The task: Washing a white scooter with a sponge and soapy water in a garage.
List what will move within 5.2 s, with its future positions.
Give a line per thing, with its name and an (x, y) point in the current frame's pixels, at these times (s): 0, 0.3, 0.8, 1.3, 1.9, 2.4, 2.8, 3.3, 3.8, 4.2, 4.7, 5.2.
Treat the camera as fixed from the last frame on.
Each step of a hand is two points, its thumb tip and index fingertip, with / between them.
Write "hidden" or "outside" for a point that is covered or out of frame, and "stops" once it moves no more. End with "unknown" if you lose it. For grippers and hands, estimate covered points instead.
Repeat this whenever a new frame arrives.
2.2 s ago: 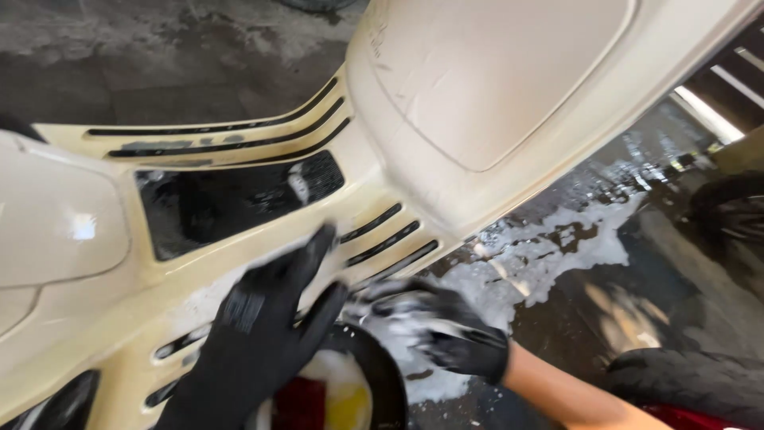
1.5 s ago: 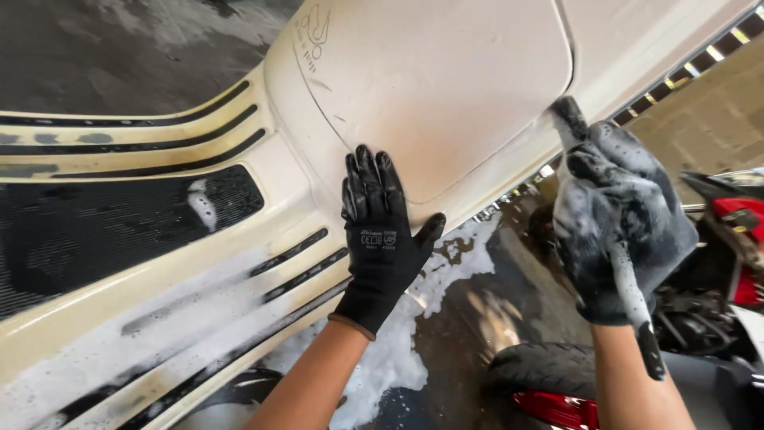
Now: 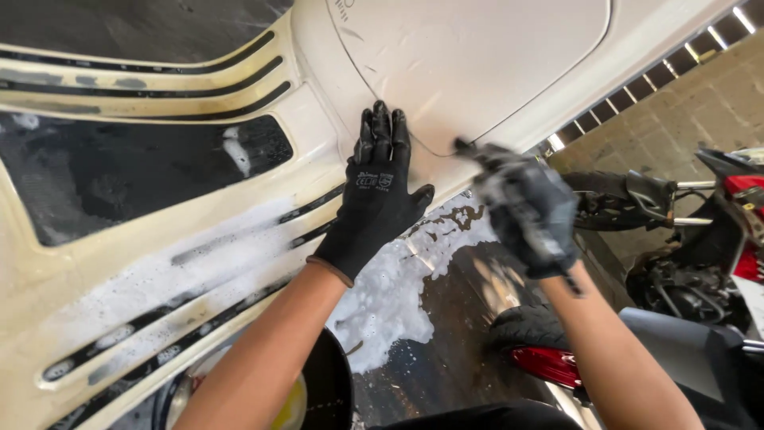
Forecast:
black detailing brush: (525, 215) (549, 198) (492, 224) (562, 194) (638, 175) (733, 75) outside (577, 204) (518, 216) (469, 49) (369, 44) (373, 70)
left hand: (432, 190)/(401, 111) (432, 191)/(403, 109) (439, 198)/(413, 119) (436, 204)/(417, 128) (435, 201)/(418, 123) (432, 199)/(417, 124) (433, 197)/(417, 123) (429, 198)/(411, 125) (421, 194)/(405, 121) (421, 191)/(401, 115) (418, 179)/(385, 103) (420, 175)/(387, 101)
right hand: (506, 190)/(509, 176) (512, 168)/(519, 162) (486, 196)/(480, 181) (544, 162)/(550, 143) (619, 109)/(636, 105) (665, 29)/(664, 23) (675, 68)/(699, 66) (588, 154)/(559, 139) (475, 188)/(480, 172) (432, 82)/(418, 58) (388, 64)/(379, 36) (408, 80)/(398, 71)

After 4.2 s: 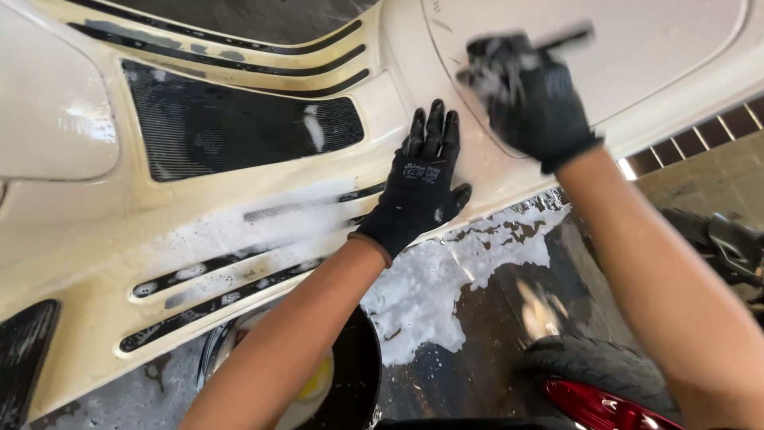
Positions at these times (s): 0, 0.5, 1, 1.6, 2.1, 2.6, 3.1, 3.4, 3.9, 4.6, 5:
black detailing brush: (525, 54) (427, 47) (429, 72) (503, 186) (511, 213) (498, 290) (288, 363) (339, 337) (451, 94) (286, 189) (337, 174)
left hand: (464, 192)/(451, 115) (462, 179)/(437, 103) (465, 176)/(439, 102) (467, 176)/(438, 102) (465, 179)/(435, 109) (440, 181)/(438, 114) (337, 172)/(342, 121) (317, 163)/(313, 114) (297, 161)/(284, 89) (258, 162)/(217, 74) (248, 174)/(224, 84)
right hand: (485, 85)/(473, 61) (444, 67)/(437, 41) (461, 83)/(452, 74) (508, 155)/(481, 137) (502, 182)/(484, 171) (441, 264)/(428, 239) (298, 345)/(294, 344) (348, 356)/(334, 352) (415, 112)/(413, 108) (321, 166)/(321, 153) (326, 170)/(297, 152)

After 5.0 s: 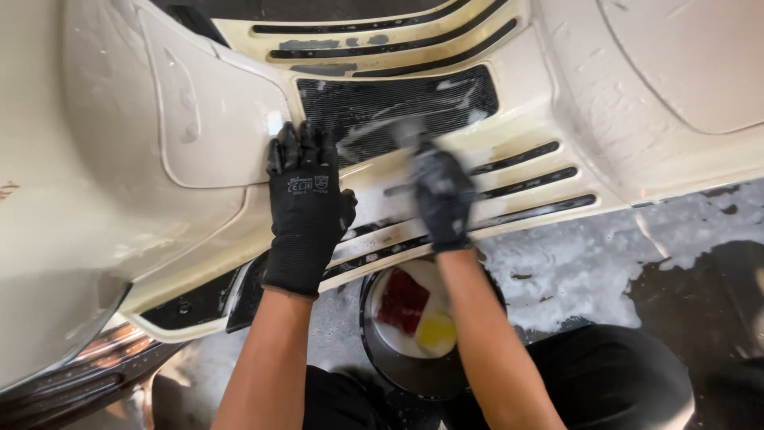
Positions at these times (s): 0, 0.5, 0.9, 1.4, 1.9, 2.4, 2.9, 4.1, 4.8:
black detailing brush: (432, 177) (411, 168) (422, 180) (492, 181) (455, 204) (452, 185) (424, 167) (415, 200) (416, 210)
left hand: (345, 191)/(321, 126) (355, 207)/(344, 135) (356, 208)/(346, 138) (355, 205)/(347, 140) (362, 199)/(344, 134) (364, 188)/(356, 134) (364, 190)/(355, 133) (371, 188)/(364, 130) (348, 207)/(339, 133)
right hand: (421, 174)/(396, 159) (420, 151)/(423, 149) (439, 183)/(435, 161) (485, 180)/(483, 159) (475, 191)/(476, 176) (441, 162)/(435, 152) (408, 154)/(401, 142) (402, 164)/(402, 152) (424, 180)/(415, 164)

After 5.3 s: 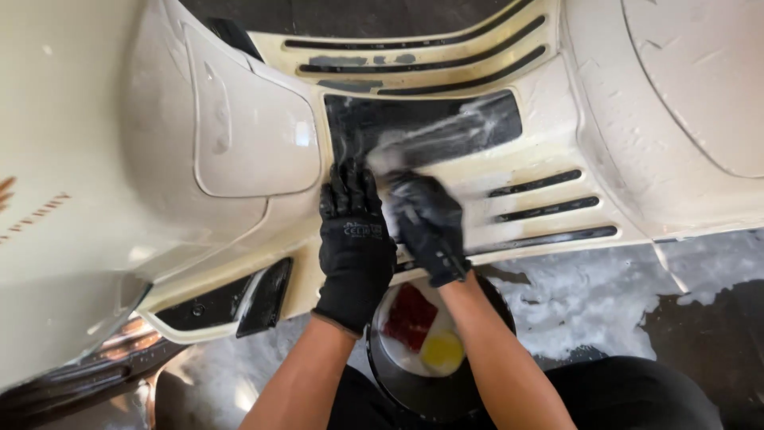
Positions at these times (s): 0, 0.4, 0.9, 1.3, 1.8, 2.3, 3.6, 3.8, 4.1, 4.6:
black detailing brush: (420, 215) (425, 198) (465, 197) (470, 193) (468, 194) (471, 191) (529, 182) (477, 192) (511, 173) (461, 135)
left hand: (384, 231)/(360, 168) (392, 237)/(382, 169) (390, 231)/(378, 165) (395, 229)/(382, 161) (389, 233)/(384, 165) (381, 234)/(382, 170) (381, 235)/(378, 169) (385, 236)/(378, 171) (379, 231)/(373, 168) (368, 226)/(369, 163)
right hand: (442, 176)/(443, 154) (422, 199)/(420, 181) (441, 182)/(441, 168) (449, 170)/(454, 162) (461, 175)/(463, 165) (470, 173)/(474, 159) (508, 156)/(506, 147) (477, 161)/(477, 153) (484, 155)/(480, 150) (430, 131)/(430, 118)

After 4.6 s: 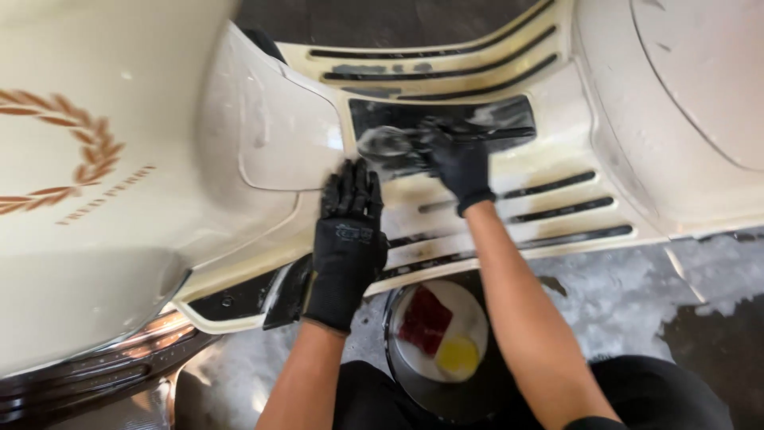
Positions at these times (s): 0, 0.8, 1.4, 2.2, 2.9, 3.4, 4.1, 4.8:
black detailing brush: (460, 136) (473, 63) (501, 86) (460, 103) (453, 92) (422, 128) (500, 188) (402, 206)
left hand: (371, 228)/(369, 167) (366, 234)/(364, 176) (376, 228)/(368, 169) (379, 230)/(369, 170) (377, 223)/(365, 162) (383, 210)/(363, 150) (391, 214)/(356, 147) (382, 218)/(359, 151)
right hand: (429, 134)/(428, 121) (481, 84)/(488, 84) (485, 92)/(493, 95) (469, 98)/(473, 99) (459, 93)/(468, 90) (411, 116)/(417, 121) (493, 159)/(487, 163) (434, 181)/(434, 168)

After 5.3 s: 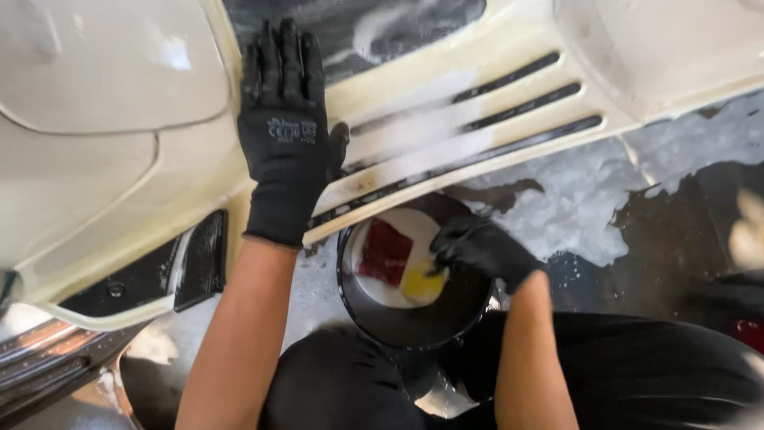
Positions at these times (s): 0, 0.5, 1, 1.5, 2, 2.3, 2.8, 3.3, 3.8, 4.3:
black detailing brush: (448, 257) (414, 251) (385, 247) (373, 257) (388, 271) stops
round yellow sponge: (421, 282) (421, 282) (421, 282) (423, 277) (424, 272) (425, 269) (503, 43) (459, 47) (428, 67) (494, 31)
left hand: (349, 129)/(305, 32) (351, 144)/(318, 105) (344, 136)/(313, 55) (348, 146)/(319, 64) unknown
right hand: (441, 242)/(441, 246) (414, 265)/(423, 253) (399, 275)/(400, 265) (396, 257)/(401, 249) (409, 275)/(410, 233) (434, 258)/(438, 247) (514, 57)/(544, 28) (495, 57)/(529, 28) (454, 78)/(469, 58) (499, 54)/(524, 29)

